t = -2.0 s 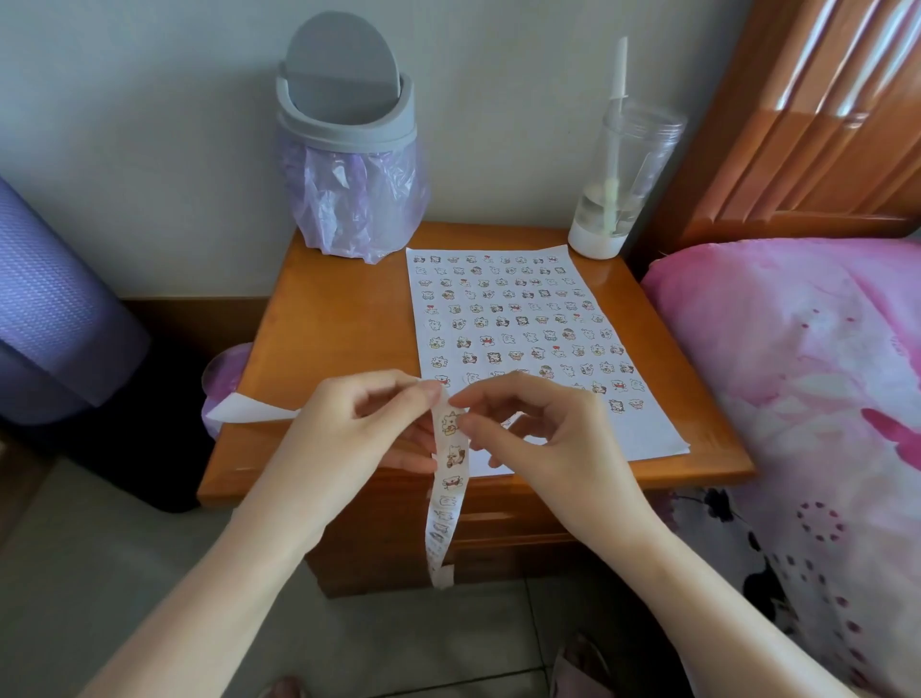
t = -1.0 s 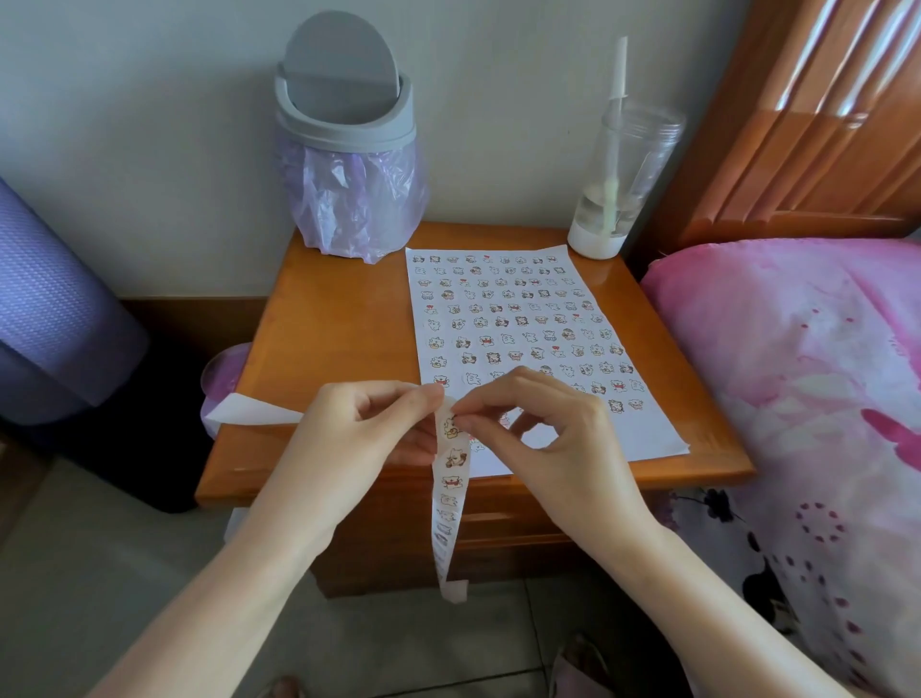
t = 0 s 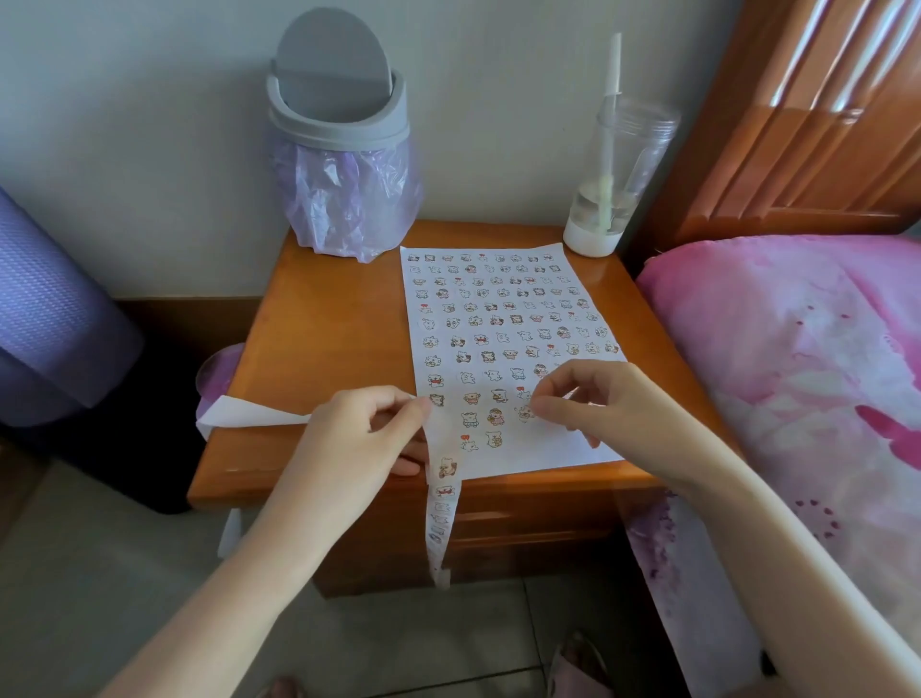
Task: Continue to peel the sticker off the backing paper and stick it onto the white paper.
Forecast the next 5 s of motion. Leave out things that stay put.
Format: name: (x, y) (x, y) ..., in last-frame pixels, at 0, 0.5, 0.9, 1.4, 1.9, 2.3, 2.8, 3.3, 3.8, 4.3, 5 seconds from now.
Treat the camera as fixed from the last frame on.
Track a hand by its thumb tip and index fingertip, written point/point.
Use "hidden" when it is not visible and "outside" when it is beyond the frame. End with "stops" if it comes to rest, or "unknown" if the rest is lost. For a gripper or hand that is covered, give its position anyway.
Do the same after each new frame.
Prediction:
long sticker backing strip: (439, 420) (438, 420) (438, 421) (437, 421) (438, 421) (438, 422) (430, 407) (449, 401) (451, 403) (437, 399) (435, 410)
small cartoon sticker: (527, 413) (523, 432) (521, 434) (518, 435) (518, 435) (518, 435) hidden hidden hidden (518, 435) (518, 435)
small cartoon sticker: (448, 469) (446, 470) (447, 470) (446, 470) (447, 470) (445, 471) (445, 447) (457, 424) (460, 427) (522, 391) (544, 429)
small cartoon sticker: (445, 491) (445, 491) (446, 492) (445, 490) (445, 492) (445, 491) (447, 472) (460, 457) (461, 457) (454, 448) (449, 462)
left hand: (430, 398)/(445, 405) (430, 400)/(446, 407) (432, 401)/(446, 409) (429, 398)/(444, 410) (429, 401)/(444, 412) (429, 402)/(444, 412) (421, 378)/(442, 390) (446, 395)/(468, 405) (448, 399)/(464, 400) (430, 393)/(448, 400) (433, 401)/(449, 416)
right hand: (529, 396)/(527, 399) (515, 413)/(513, 417) (515, 416)/(512, 418) (512, 419)/(514, 418) (501, 424)/(518, 410) (513, 414)/(520, 408) (448, 447)/(446, 417) (466, 422)/(456, 404) (463, 421)/(462, 415) (523, 385)/(525, 383) (539, 411)/(536, 411)

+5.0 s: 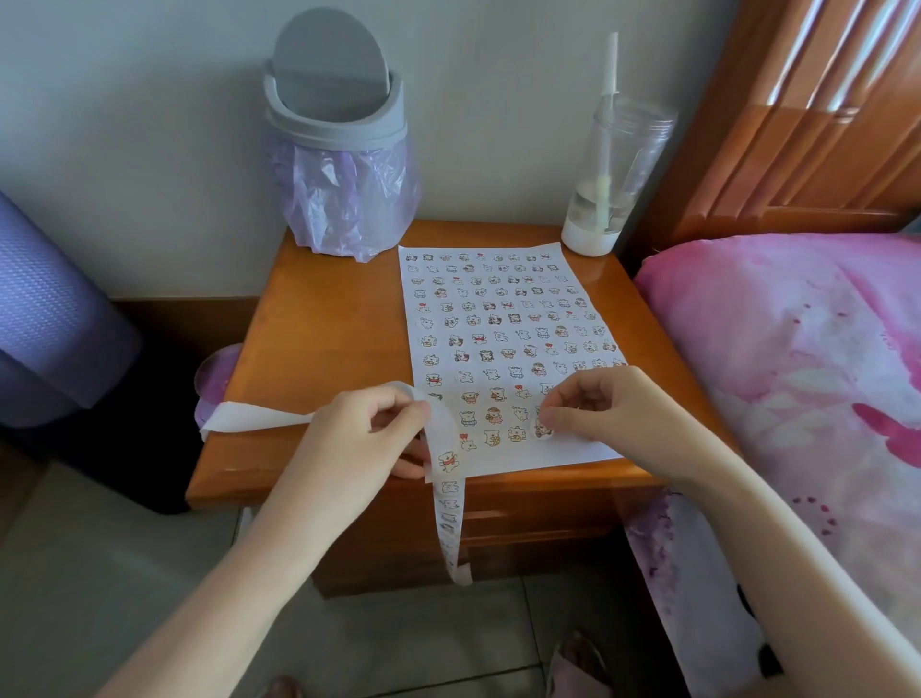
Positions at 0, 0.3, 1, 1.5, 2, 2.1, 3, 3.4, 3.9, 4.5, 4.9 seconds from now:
long sticker backing strip: (433, 409) (433, 409) (434, 409) (434, 410) (442, 407) (441, 407) (461, 404) (460, 402) (443, 406) stops
small cartoon sticker: (448, 461) (447, 461) (447, 461) (447, 462) (457, 448) (455, 446) (471, 423) (473, 426) (583, 405) (569, 425) (569, 426)
small cartoon sticker: (449, 488) (449, 488) (448, 488) (448, 489) (460, 477) (458, 477) (471, 450) (476, 452) (463, 460) stops
small cartoon sticker: hidden hidden hidden hidden (455, 497) (453, 497) (465, 474) (474, 477) (463, 486) stops
left hand: (432, 400)/(447, 414) (430, 401)/(444, 419) (431, 401)/(445, 415) (434, 402)/(445, 412) (431, 387)/(451, 399) (436, 386)/(456, 398) (459, 390)/(478, 408) (457, 397)/(470, 408) (442, 406)/(452, 422) stops
right hand: (537, 410)/(534, 410) (535, 412)/(534, 411) (530, 418)/(543, 398) (532, 412)/(541, 402) (473, 425)/(465, 414) (459, 442)/(448, 425) (477, 418)/(470, 404) (472, 416)/(474, 413) (575, 389)/(572, 395) (558, 407)/(558, 409) (557, 408)/(558, 410)

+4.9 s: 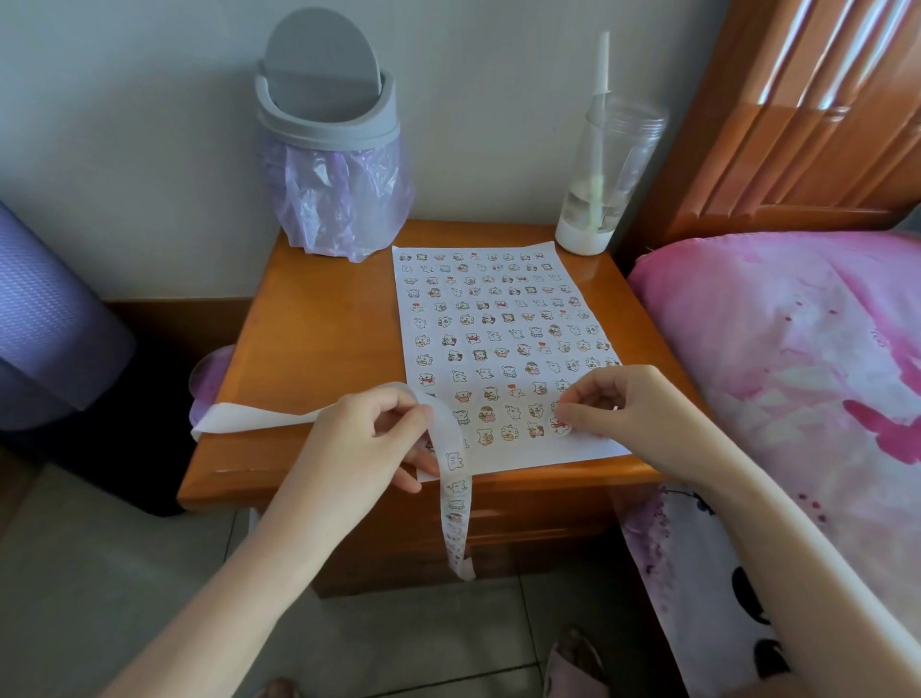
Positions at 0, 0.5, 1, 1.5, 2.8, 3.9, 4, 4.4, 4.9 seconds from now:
long sticker backing strip: (435, 407) (435, 408) (435, 408) (435, 408) (452, 400) (456, 409) (457, 407) (455, 406) (443, 412)
small cartoon sticker: (453, 461) (454, 461) (454, 461) (452, 461) (462, 422) (465, 429) (467, 428) (465, 431) (586, 410)
small cartoon sticker: (456, 488) (456, 487) (455, 487) (455, 487) (468, 454) (467, 463) (469, 460) (465, 458) (455, 463)
left hand: (432, 406)/(443, 423) (433, 408)/(443, 416) (433, 407)/(443, 417) (432, 408)/(442, 418) (448, 379)/(467, 393) (455, 388)/(470, 392) (453, 389)/(472, 395) (452, 393)/(469, 404) (440, 403)/(452, 410)
right hand: (550, 406)/(551, 409) (550, 407)/(551, 410) (547, 411)/(551, 412) (548, 411)/(564, 390) (475, 425)/(462, 402) (471, 422)/(461, 407) (472, 422)/(465, 409) (465, 420)/(468, 420) (582, 400)/(579, 402)

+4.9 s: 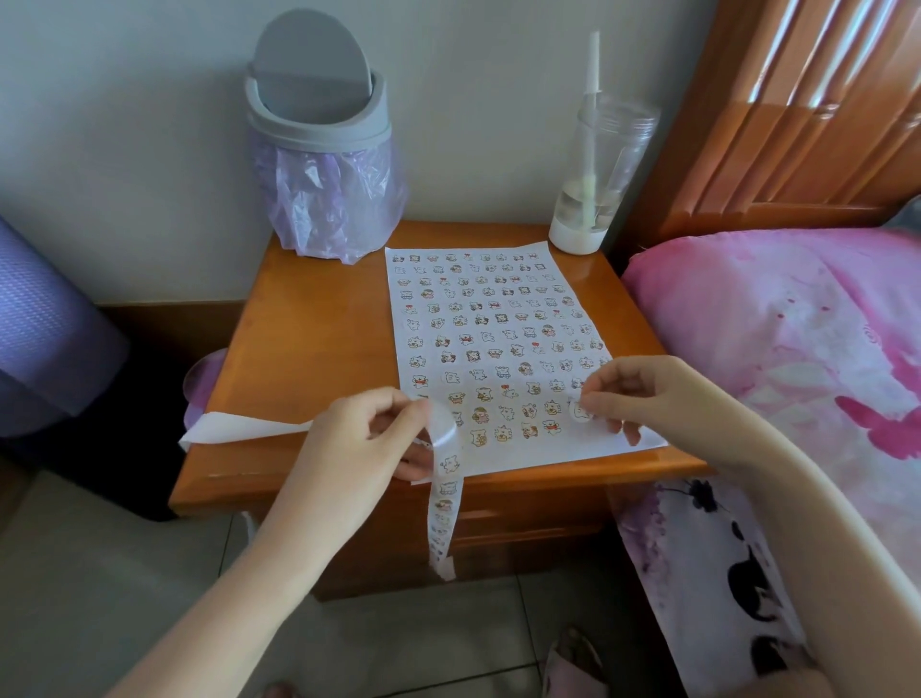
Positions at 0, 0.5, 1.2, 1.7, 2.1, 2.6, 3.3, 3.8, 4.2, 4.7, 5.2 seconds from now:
long sticker backing strip: (436, 413) (437, 417) (437, 418) (437, 418) (436, 418) (437, 418) (439, 403) (455, 407) (456, 407) (448, 403) (444, 414)
small cartoon sticker: (449, 465) (450, 469) (450, 470) (450, 470) (450, 470) (450, 470) (456, 434) (465, 426) (466, 430) (483, 424) (608, 414)
small cartoon sticker: (448, 488) (450, 492) (450, 493) (450, 493) (452, 493) (450, 493) (463, 468) (472, 457) (473, 460) (468, 457) (459, 470)
left hand: (433, 405)/(445, 411) (430, 407)/(443, 421) (431, 407)/(444, 421) (429, 407)/(446, 420) (430, 410)/(443, 423) (430, 409)/(442, 421) (422, 378)/(442, 393) (454, 398)/(474, 401) (460, 403)/(475, 408) (447, 398)/(463, 409) (443, 412)/(459, 418)
right hand: (575, 400)/(572, 402) (568, 409)/(566, 409) (566, 408)/(567, 410) (559, 413)/(571, 407) (560, 410)/(574, 401) (562, 416)/(577, 402) (472, 432)/(469, 400) (478, 422)/(464, 402) (471, 426)/(466, 420) (488, 416)/(488, 413) (601, 403)/(598, 405)

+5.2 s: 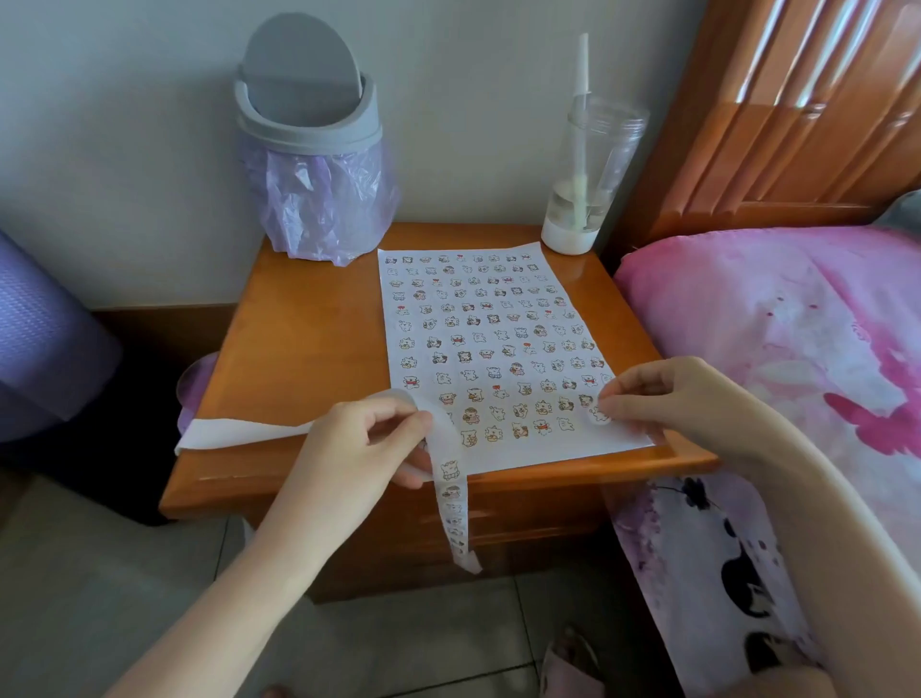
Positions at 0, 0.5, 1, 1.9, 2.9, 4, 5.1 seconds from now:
small cartoon sticker: (450, 471) (450, 471) (449, 472) (447, 471) (445, 468) (453, 427) (450, 428)
left hand: (434, 413)/(450, 418) (432, 411)/(448, 417) (432, 412)/(449, 416) (431, 411)/(445, 419) (428, 406)/(444, 411) (442, 393)/(459, 404) (443, 390)/(455, 398)
right hand: (592, 402)/(589, 404) (582, 408)/(580, 409) (577, 409)/(578, 408) (577, 409)/(582, 403) (572, 352)/(575, 355) (464, 420)/(452, 406) (465, 420)/(450, 409)

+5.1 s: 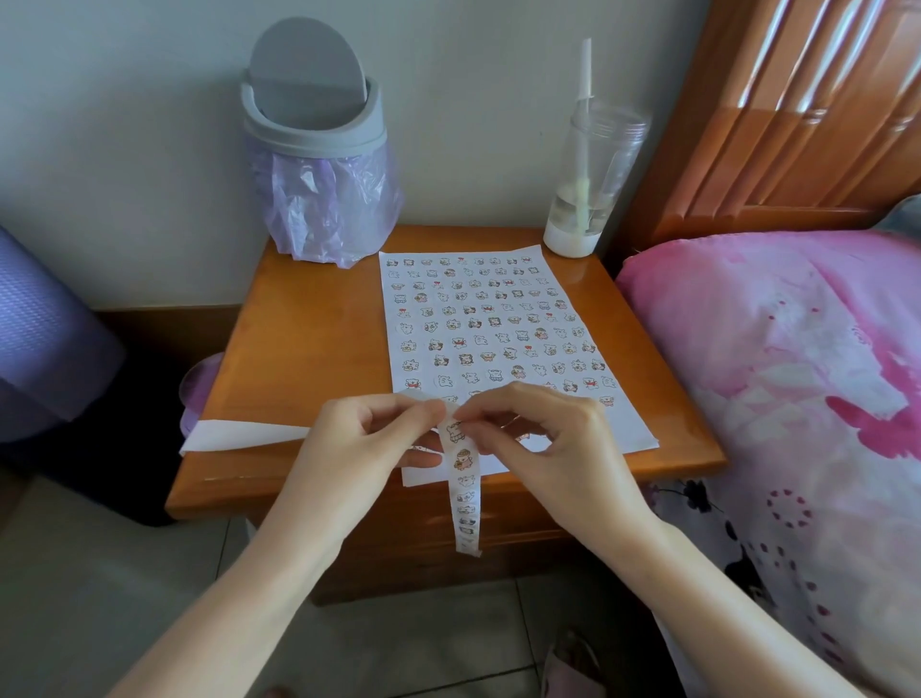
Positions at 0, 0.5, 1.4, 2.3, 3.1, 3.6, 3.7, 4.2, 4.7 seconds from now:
small cartoon sticker: (455, 430) (458, 433) (619, 415) (613, 418) stops
left hand: (448, 392)/(460, 400) (446, 393)/(462, 404) (441, 413)/(455, 428) (439, 416)/(453, 427) (439, 414)/(449, 425) (439, 414)/(451, 429) (438, 410)/(449, 423) (423, 385)/(443, 389) (442, 395)/(462, 403)
right hand: (469, 422)/(454, 411) (461, 424)/(457, 419) (610, 400)/(610, 411) (599, 404)/(601, 407) (592, 415)/(607, 401) (607, 398)/(609, 393) (606, 363)/(608, 359) (452, 442)/(448, 426) (466, 422)/(459, 400)

